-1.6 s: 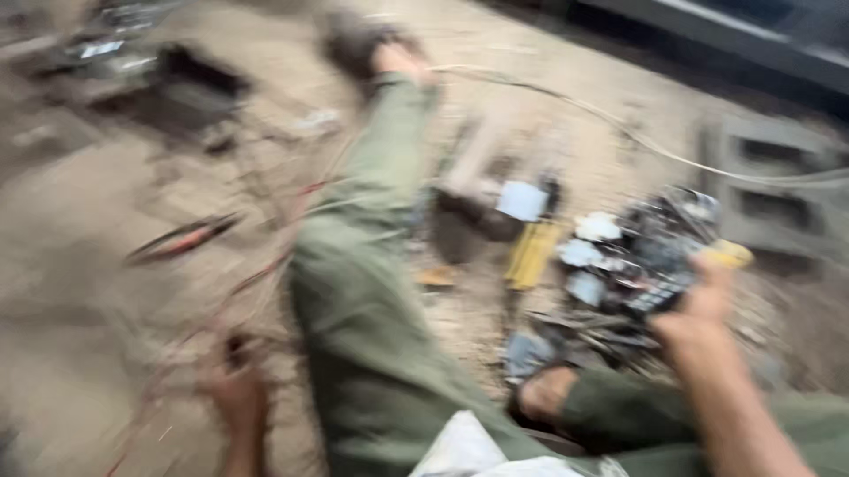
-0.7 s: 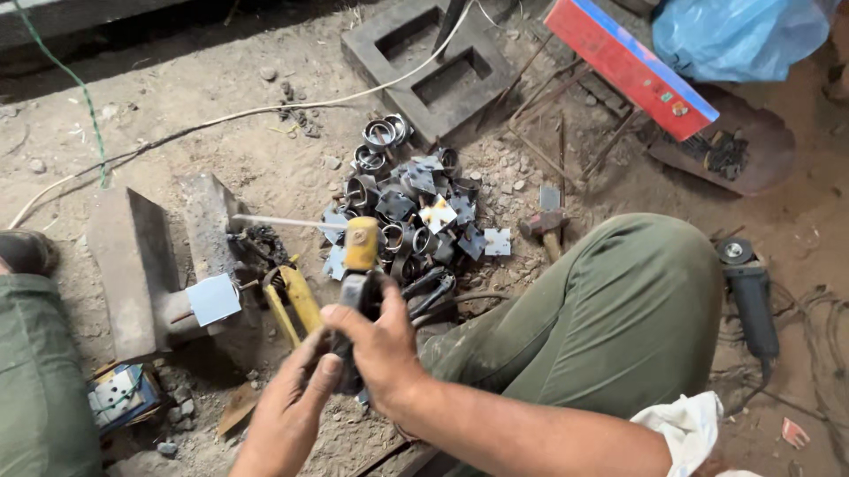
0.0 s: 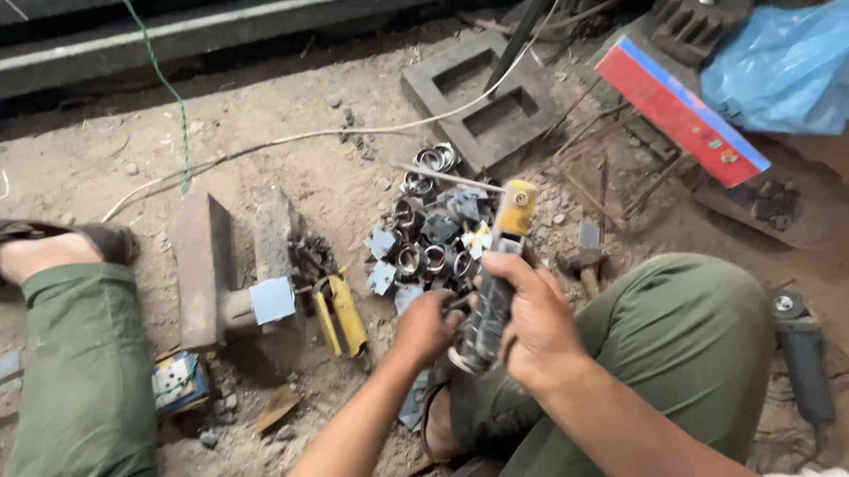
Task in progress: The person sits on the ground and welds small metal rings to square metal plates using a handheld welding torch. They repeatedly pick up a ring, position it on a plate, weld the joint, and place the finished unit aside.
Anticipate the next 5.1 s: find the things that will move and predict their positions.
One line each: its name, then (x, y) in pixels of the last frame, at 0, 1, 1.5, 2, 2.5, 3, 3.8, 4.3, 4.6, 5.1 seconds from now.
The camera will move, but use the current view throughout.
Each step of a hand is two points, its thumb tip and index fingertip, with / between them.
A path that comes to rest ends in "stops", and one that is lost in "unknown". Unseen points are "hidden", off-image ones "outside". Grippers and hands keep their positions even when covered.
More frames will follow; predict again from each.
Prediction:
yellow and black welding electrode holder: (499, 272) (498, 239) (435, 239) (487, 271) (384, 253) (365, 264) (369, 268) (368, 274) (368, 280) (361, 281)
pliers with dark wrapped handles: (458, 303) hidden hidden (334, 326) (247, 358) (262, 357) (295, 348) (261, 362) stops
right hand: (497, 259)/(497, 258) (526, 241)/(500, 240) (584, 248)/(545, 249) (483, 244)/(459, 265) (372, 286)/(387, 251) (351, 301)/(355, 249) (353, 302)/(360, 252) (352, 309)/(362, 269) (353, 313)/(360, 272) (349, 317)/(350, 265)

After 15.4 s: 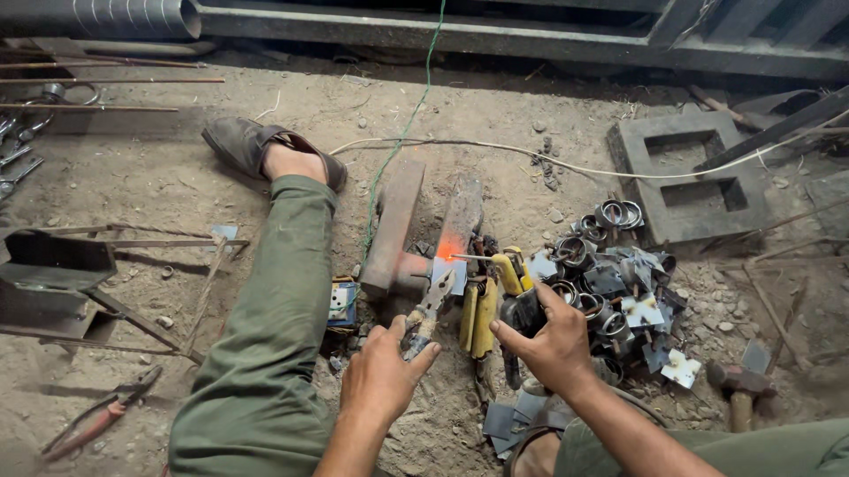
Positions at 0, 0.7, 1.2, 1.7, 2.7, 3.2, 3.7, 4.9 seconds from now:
yellow and black welding electrode holder: (519, 301) (520, 300) (546, 311) (539, 324) (539, 324) (538, 328) (552, 314) (507, 310)
left hand: (435, 349)/(401, 319) (432, 348)/(396, 315) (436, 351)/(399, 317) (434, 353)/(399, 319) (432, 354)/(397, 320) (434, 352)/(399, 350) (432, 353)/(394, 320) (428, 357)/(396, 339)
right hand: (496, 323)/(515, 285) (496, 326)/(517, 301) (515, 332)/(540, 310) (510, 347)/(535, 308) (511, 346)/(533, 321) (518, 355)/(535, 336) (520, 333)/(545, 303) (490, 341)/(500, 296)

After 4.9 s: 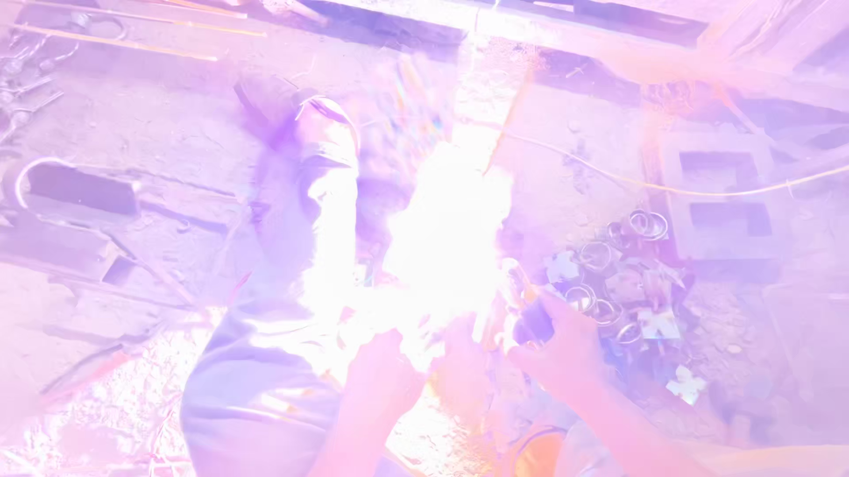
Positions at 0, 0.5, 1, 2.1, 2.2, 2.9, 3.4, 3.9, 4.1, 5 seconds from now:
yellow and black welding electrode holder: (531, 311) (521, 313) (523, 313) (548, 340) (545, 341) (544, 339) (550, 341) (543, 342) (544, 342) (516, 383)
pliers with dark wrapped handles: hidden (436, 319) (432, 321) (436, 320) (435, 321) (434, 321) (435, 320) (434, 322) (435, 322) (418, 286)
left hand: (445, 350)/(412, 327) (448, 350)/(415, 324) (432, 358)/(407, 348) (446, 354)/(411, 325) (445, 354)/(411, 324) (445, 353)/(409, 316) (446, 354)/(413, 329) (445, 355)/(412, 326) (445, 355)/(411, 323) (434, 319)/(412, 305)
right hand: (510, 341)/(524, 296) (503, 338)/(520, 286) (506, 342)/(518, 294) (525, 366)/(548, 312) (524, 367)/(548, 312) (525, 367)/(540, 320) (525, 363)/(548, 312) (522, 371)/(546, 318) (524, 371)/(546, 318) (520, 420)/(504, 361)

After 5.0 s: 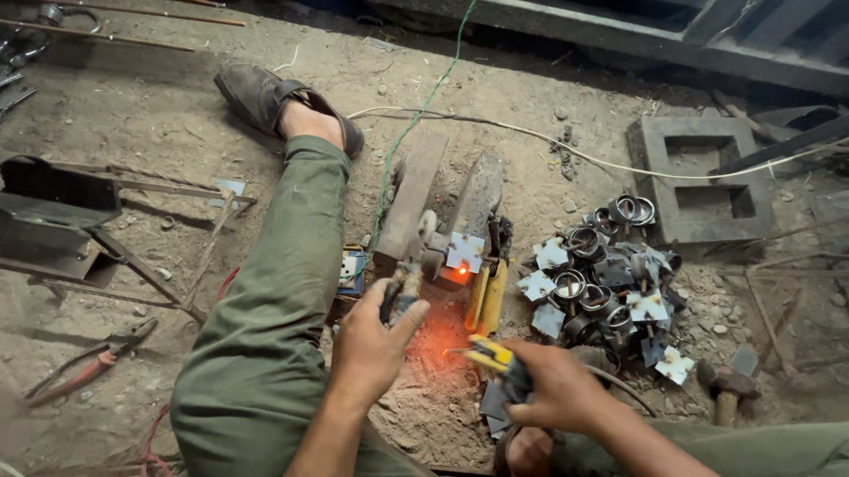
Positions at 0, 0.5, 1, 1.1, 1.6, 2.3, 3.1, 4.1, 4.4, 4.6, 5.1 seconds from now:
yellow and black welding electrode holder: (507, 370) (457, 359) (464, 356) (463, 353) (479, 357) stops
pliers with dark wrapped handles: (409, 274) (403, 257) (399, 257) (400, 255) (426, 270) (336, 233) (364, 262) (523, 328) (515, 327) (516, 321) (503, 324)
flat rusty orange shard: hidden hidden hidden hidden hidden hidden (603, 136) (638, 103) stops
left hand: (425, 307)/(403, 294) (422, 300)/(399, 265) (419, 297)/(391, 262) (420, 297)/(391, 262) (427, 299)/(445, 289) (352, 269)/(364, 254) (377, 297)/(388, 283) (497, 372)/(495, 341) (457, 311)/(442, 287) (489, 368)/(480, 351) (421, 293)/(418, 276)
right hand: (513, 406)/(497, 348) (454, 382)/(451, 347) (464, 368)/(477, 341) (467, 364)/(480, 341) (454, 315)/(437, 319) (408, 330)/(408, 326) (622, 152)/(623, 141) (533, 365)/(511, 328) (530, 365)/(508, 318) (528, 373)/(506, 324) (508, 361)/(493, 333)

